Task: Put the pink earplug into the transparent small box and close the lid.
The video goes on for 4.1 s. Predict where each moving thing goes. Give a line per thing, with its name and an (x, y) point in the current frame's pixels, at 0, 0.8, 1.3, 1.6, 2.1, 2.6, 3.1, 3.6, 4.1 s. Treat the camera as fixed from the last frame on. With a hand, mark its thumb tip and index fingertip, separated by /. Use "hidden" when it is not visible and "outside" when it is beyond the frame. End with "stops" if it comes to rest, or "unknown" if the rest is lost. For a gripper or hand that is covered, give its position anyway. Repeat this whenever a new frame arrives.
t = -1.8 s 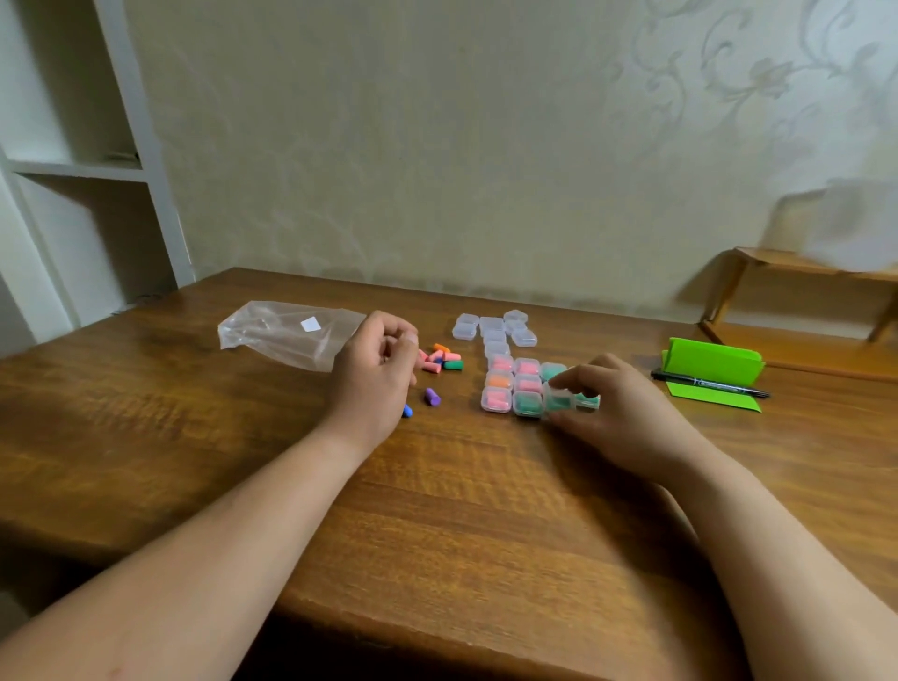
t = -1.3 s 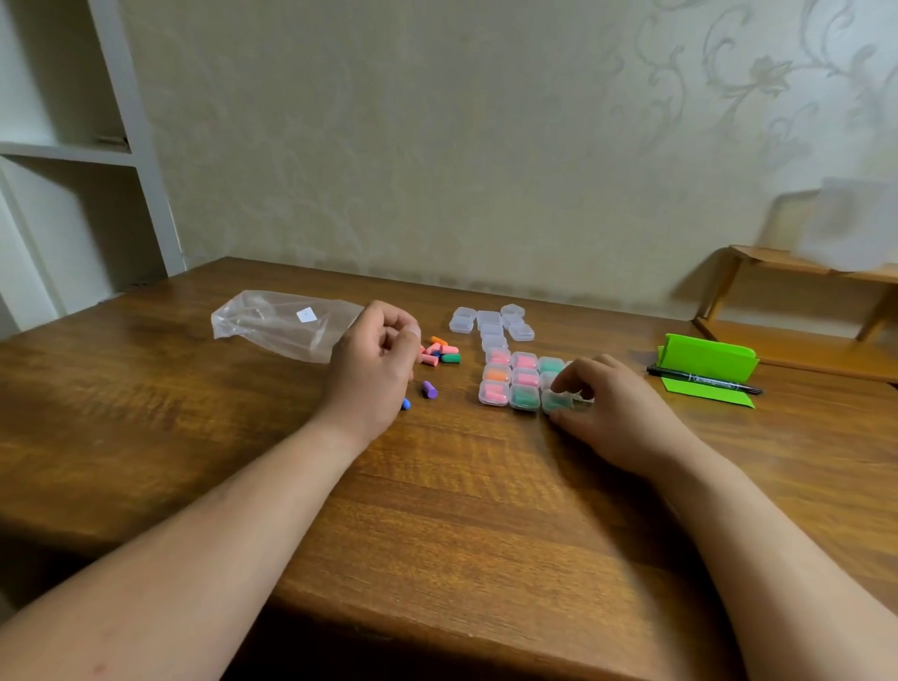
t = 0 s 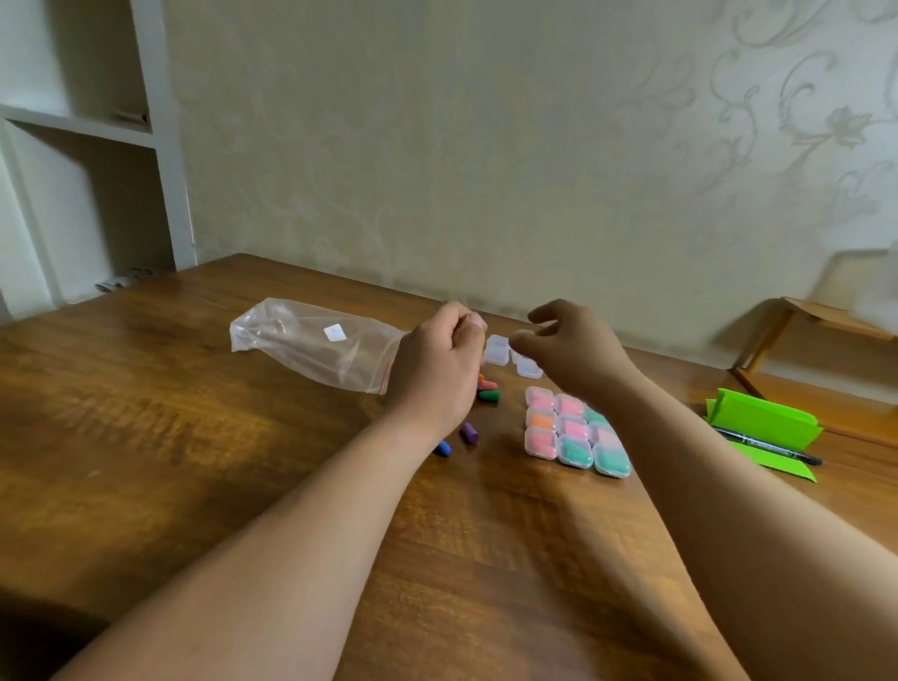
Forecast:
small clear hinged box: hidden (515, 360) (509, 373) (506, 377) (504, 381) (509, 374) (479, 385) (392, 334) (404, 328)
left hand: (470, 313)/(484, 333) (520, 379)/(523, 346) (512, 377)/(517, 356) (513, 386)/(515, 365) (509, 391)/(516, 364) (492, 382)/(503, 356) (489, 394)/(514, 380) (375, 304)/(423, 326) (394, 302)/(435, 315)
right hand: (517, 335)/(532, 321) (536, 353)/(530, 354) (522, 367)/(518, 366) (518, 370)/(517, 370) (514, 379)/(518, 376) (539, 371)/(531, 365) (498, 348)/(485, 355) (501, 364)/(489, 363) (506, 380)/(493, 372)

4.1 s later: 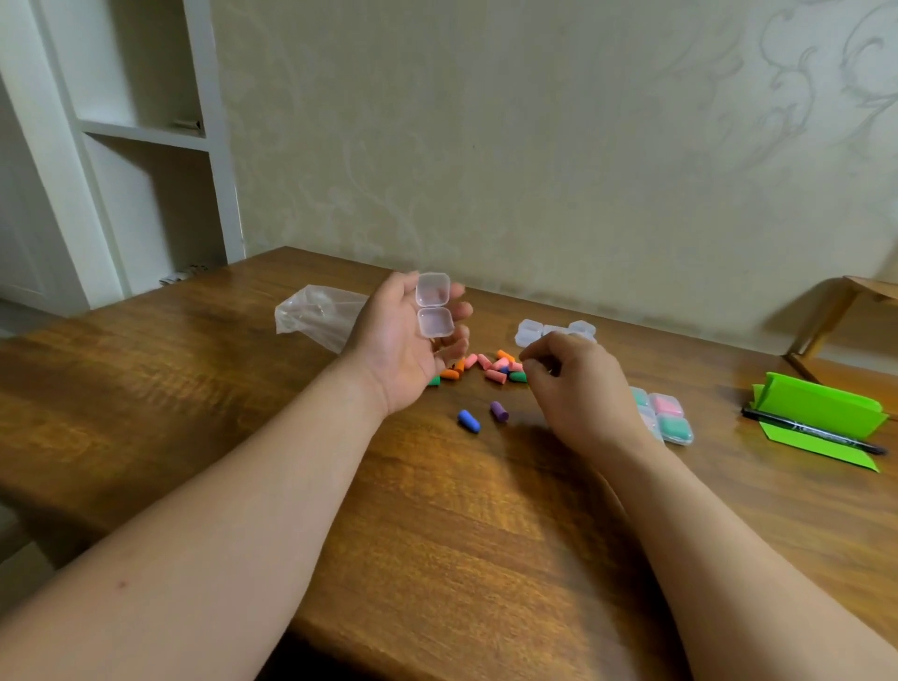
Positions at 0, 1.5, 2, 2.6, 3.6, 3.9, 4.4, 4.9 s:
small clear hinged box: (435, 309) (427, 317) (441, 322) (459, 332) (453, 331) (445, 326) (452, 324) (459, 338)
pink foam earplug: hidden hidden hidden (508, 321) (453, 350) (444, 346) (452, 347) (456, 357)
pink foam earplug: (495, 376) (495, 376) (495, 376) (495, 376) (495, 376) (495, 376) (491, 372) (504, 305)
left hand: (425, 283)/(465, 296) (411, 284)/(453, 304) (426, 289)/(468, 310) (441, 304)/(481, 327) (439, 303)/(481, 326) (432, 301)/(474, 320) (438, 302)/(479, 322) (443, 309)/(485, 334)
right hand: (536, 360)/(523, 353) (533, 359)/(517, 349) (518, 360)/(511, 352) (515, 319)/(515, 314) (546, 289)/(535, 289) (544, 347)/(531, 339) (497, 364)/(500, 362) (510, 299)/(515, 308)

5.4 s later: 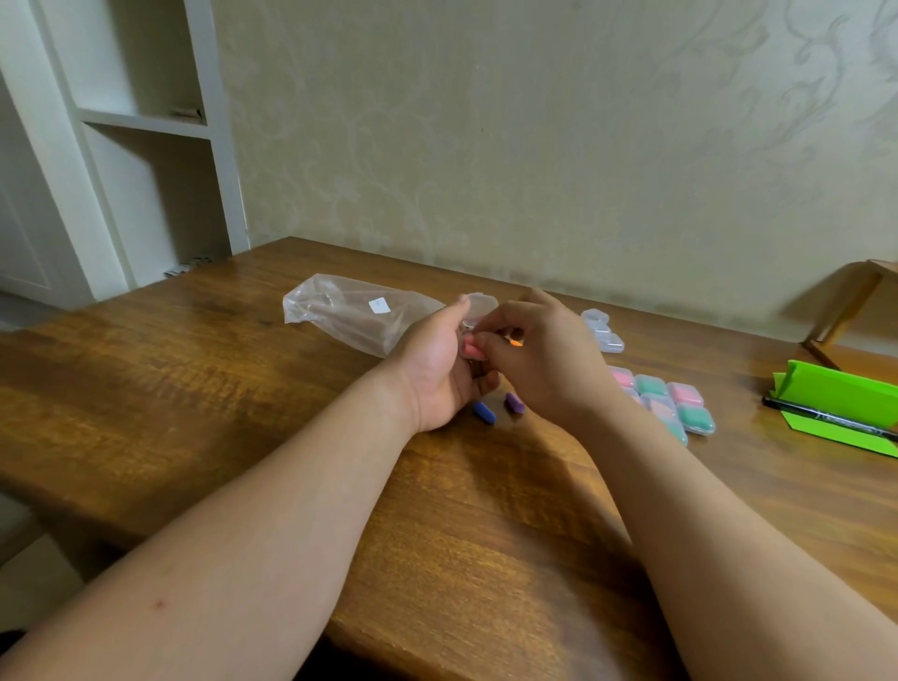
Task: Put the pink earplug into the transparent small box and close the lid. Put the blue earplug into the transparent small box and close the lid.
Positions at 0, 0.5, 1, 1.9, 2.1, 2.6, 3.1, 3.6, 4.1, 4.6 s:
small clear hinged box: (476, 329) (480, 333) (487, 337) (577, 333) (689, 365) (708, 437) (707, 445) stops
small clear hinged box: hidden hidden hidden hidden (581, 340) (581, 340) (581, 340) (581, 340) (567, 332) (551, 321)
left hand: (462, 300)/(510, 325) (460, 279)/(520, 321) (494, 334)/(514, 318) (489, 324)/(510, 304) (527, 332)/(546, 315) (528, 349)/(548, 336) (513, 338)/(534, 330) (499, 285)/(513, 309) (509, 289)/(512, 303) (538, 300)/(546, 326)
right hand: (477, 337)/(475, 334) (506, 292)/(489, 307) (479, 348)/(495, 300) (564, 340)/(560, 313) (671, 373)/(670, 344) (695, 447)/(694, 420) (684, 419)/(696, 401) (612, 327)/(603, 318) (563, 339)/(581, 336) (543, 325)/(556, 304)

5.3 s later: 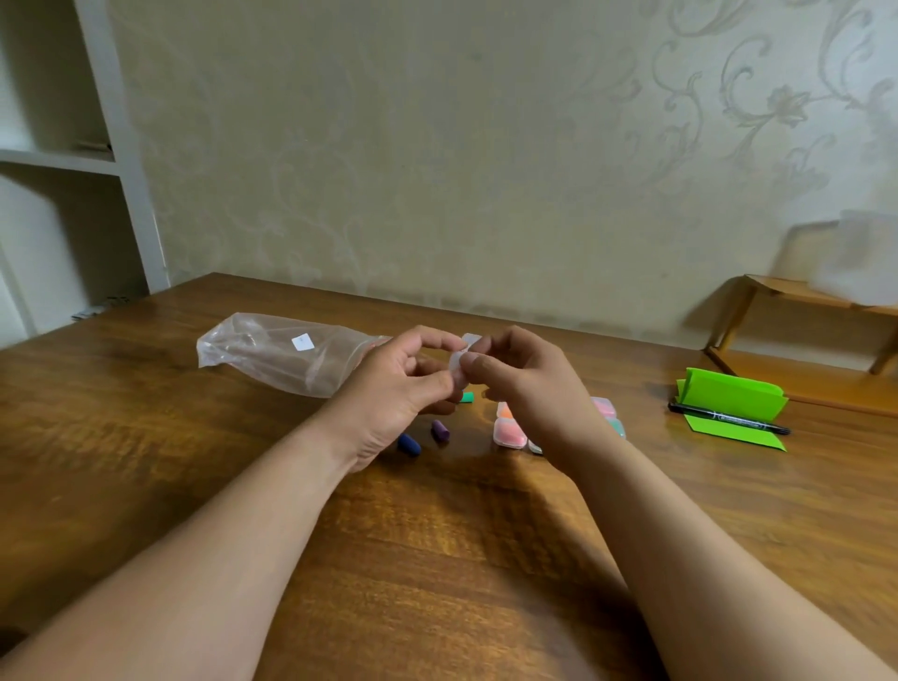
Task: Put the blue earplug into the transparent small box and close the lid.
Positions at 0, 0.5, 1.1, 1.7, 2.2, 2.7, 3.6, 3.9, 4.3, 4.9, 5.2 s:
small clear hinged box: (460, 365) (460, 368) (462, 354) (469, 376) (386, 338) (372, 339) (427, 369) (426, 371) (390, 354) stops
blue foam earplug: (408, 444) (408, 444) (408, 444) (408, 444) (408, 444) (404, 441) (424, 388) (421, 393) (393, 376) stops
left hand: (463, 374)/(465, 347) (461, 378)/(462, 354) (439, 364)/(450, 344) (457, 365)/(489, 372) (390, 335)/(400, 330) (369, 325)/(396, 326) (417, 345)/(456, 361) (416, 346)/(454, 367) (378, 331)/(414, 340) stops
right hand: (468, 356)/(471, 359) (461, 358)/(471, 363) (495, 350)/(489, 352) (480, 344)/(470, 341) (460, 372)/(451, 373) (402, 437)/(412, 437) (437, 386)/(432, 383) (435, 389)/(424, 386) (502, 350)/(484, 350) (469, 382)/(457, 378) (467, 371)/(465, 376)

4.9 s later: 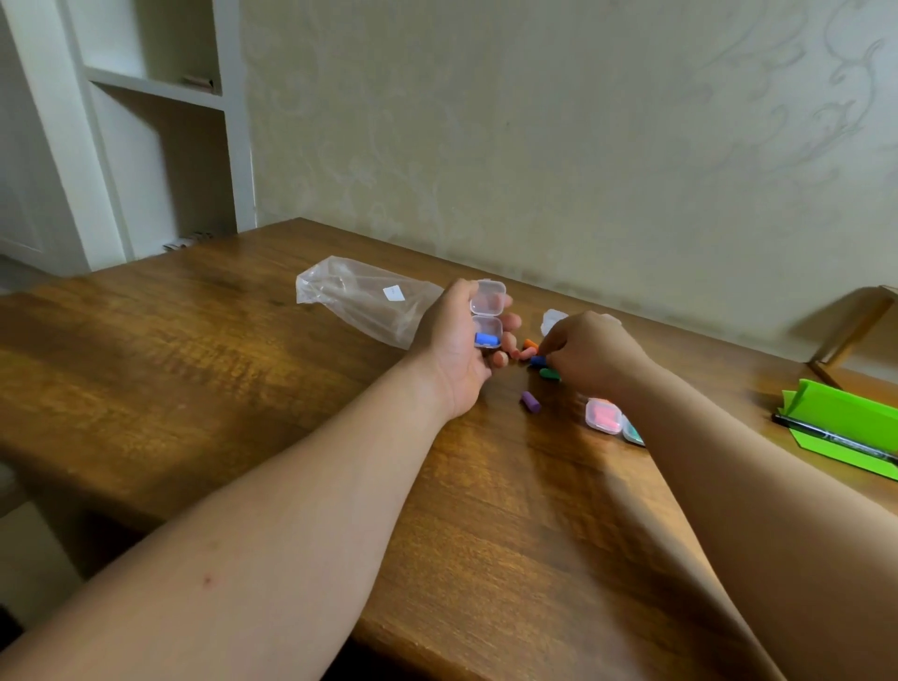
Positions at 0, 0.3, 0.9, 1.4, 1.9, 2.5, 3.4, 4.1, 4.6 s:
small clear hinged box: (487, 316) (490, 320) (514, 333) (512, 334) (523, 338) (527, 337) (621, 332) (601, 440) (602, 443)
blue foam earplug: (485, 338) (489, 342) (512, 353) (509, 355) (518, 359) hidden hidden hidden hidden
blue foam earplug: (537, 362) (541, 349) (521, 335) (514, 345) (522, 350) hidden hidden hidden hidden
left hand: (481, 295)/(509, 308) (483, 297)/(512, 311) (505, 299)/(528, 318) (506, 302)/(535, 318) (505, 294)/(547, 332) (520, 319)/(543, 332) (558, 313)/(561, 324) (526, 293)/(537, 309) (489, 278)/(521, 287)
right hand: (556, 359)/(542, 353) (557, 347)/(552, 353) (539, 334)/(528, 329) (531, 340)/(518, 332) (572, 309)/(558, 296) (520, 350)/(542, 320) (607, 337)/(599, 311) (587, 448)/(573, 418) (595, 340)/(589, 331)

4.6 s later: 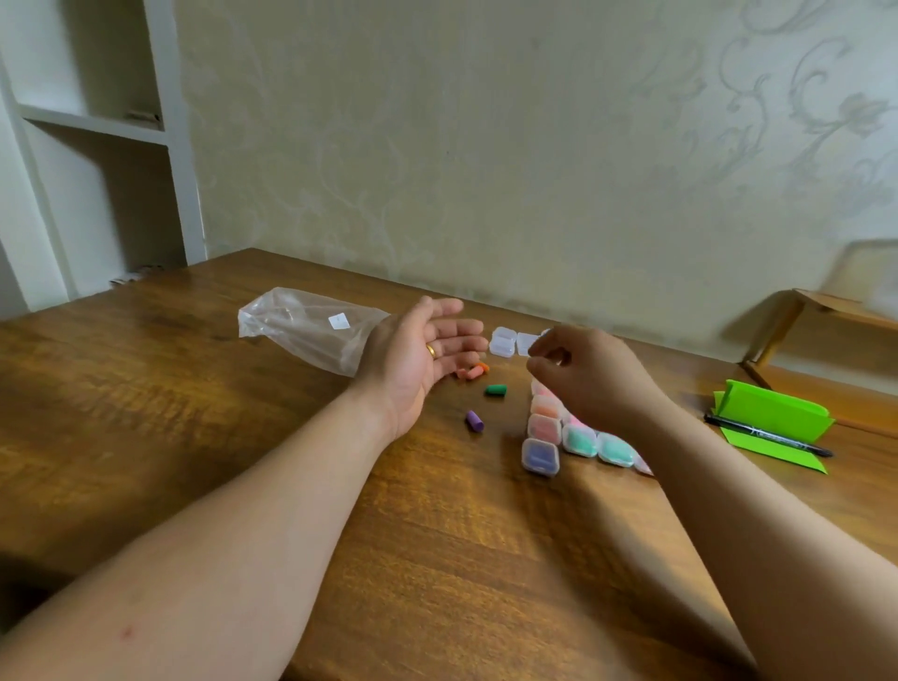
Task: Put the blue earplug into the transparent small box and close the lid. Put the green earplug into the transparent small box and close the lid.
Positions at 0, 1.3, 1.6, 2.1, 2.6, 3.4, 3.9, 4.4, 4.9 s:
small clear hinged box: (501, 347) (498, 323) (485, 353) (502, 363) (498, 366) (501, 356) (465, 360) (363, 303) (388, 310)
green foam earplug: hidden hidden hidden hidden hidden hidden hidden (400, 391) (424, 369)
left hand: (425, 303)/(458, 310) (481, 315)/(491, 330) (487, 350)/(491, 342) (508, 370)/(507, 347) (500, 379)/(506, 349) (491, 368)/(500, 344) (469, 324)/(494, 360) (343, 277)/(391, 298) (376, 285)/(416, 308)
right hand: (532, 357)/(528, 348) (492, 332)/(494, 307) (486, 374)/(481, 327) (517, 347)/(513, 354) (507, 358)/(512, 358) (523, 350)/(515, 346) (483, 316)/(466, 321) (420, 378)/(404, 367) (427, 370)/(421, 365)

